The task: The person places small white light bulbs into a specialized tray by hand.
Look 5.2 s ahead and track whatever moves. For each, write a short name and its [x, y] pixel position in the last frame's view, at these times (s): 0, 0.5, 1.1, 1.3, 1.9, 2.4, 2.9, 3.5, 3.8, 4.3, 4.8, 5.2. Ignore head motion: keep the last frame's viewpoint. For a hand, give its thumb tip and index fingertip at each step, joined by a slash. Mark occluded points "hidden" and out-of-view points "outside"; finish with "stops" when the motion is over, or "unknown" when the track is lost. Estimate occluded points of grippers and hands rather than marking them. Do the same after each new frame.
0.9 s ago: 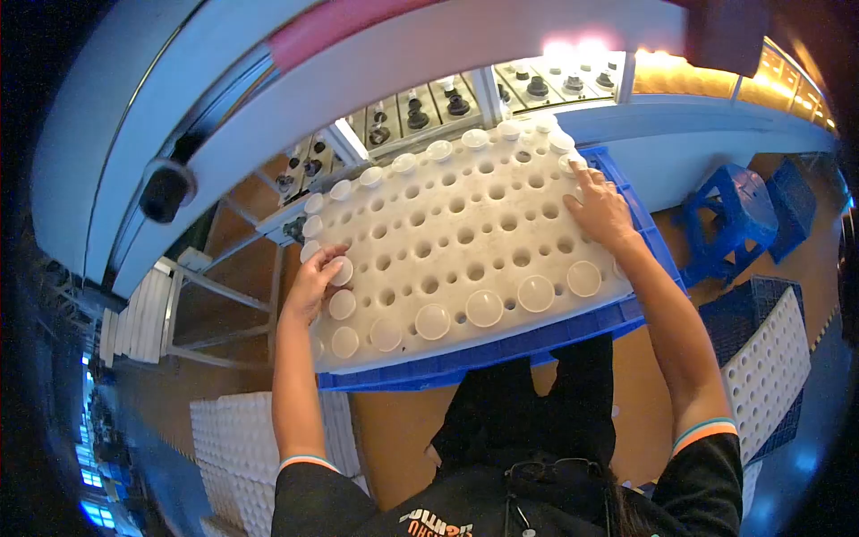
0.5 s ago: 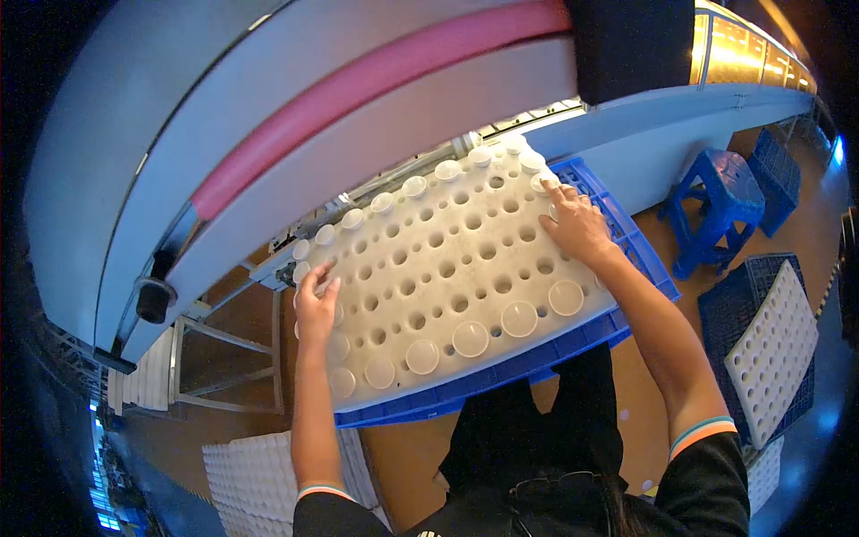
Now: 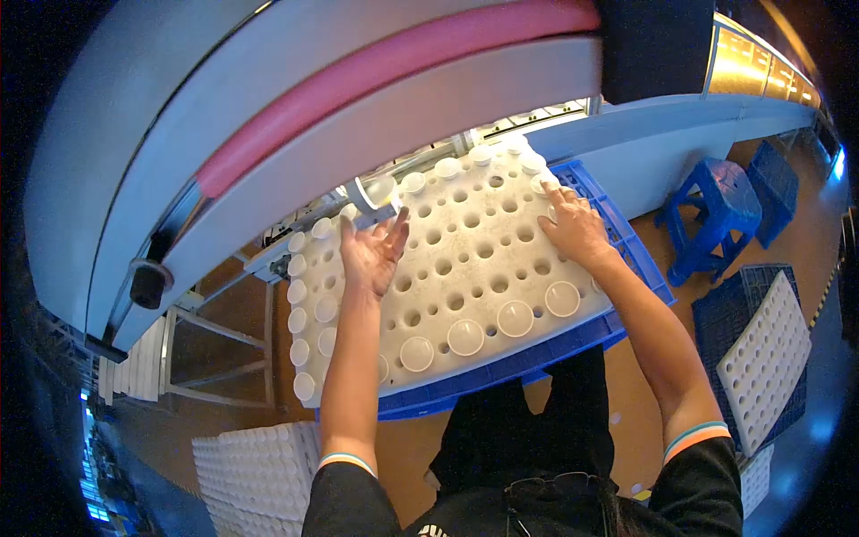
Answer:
small white light bulb: [380, 193] [338, 237] hidden hidden hidden [326, 277] stops
small white light bulb: hidden hidden hidden hidden hidden [400, 236] [436, 231] [543, 256] stops
left hand: [344, 211]/[379, 200] [329, 234]/[333, 224] [324, 271]/[313, 254] [328, 273]/[314, 263] [330, 270]/[315, 260] [368, 242]/[356, 229] [445, 242]/[439, 213] [553, 256]/[550, 245] [542, 256]/[533, 235] [535, 267]/[529, 246] [427, 260]/[419, 232] [401, 275]/[393, 247]

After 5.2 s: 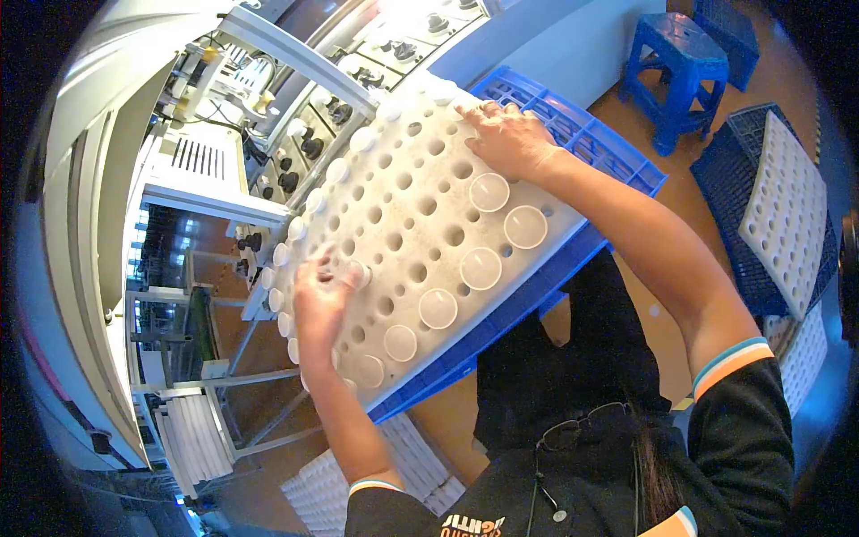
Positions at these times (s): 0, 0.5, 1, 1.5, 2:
small white light bulb: [352, 277] [350, 257] [456, 165] stops
left hand: [349, 274]/[332, 250] [366, 261]/[343, 236] [465, 174]/[440, 144] [371, 307]/[364, 291] [405, 294]/[384, 257]

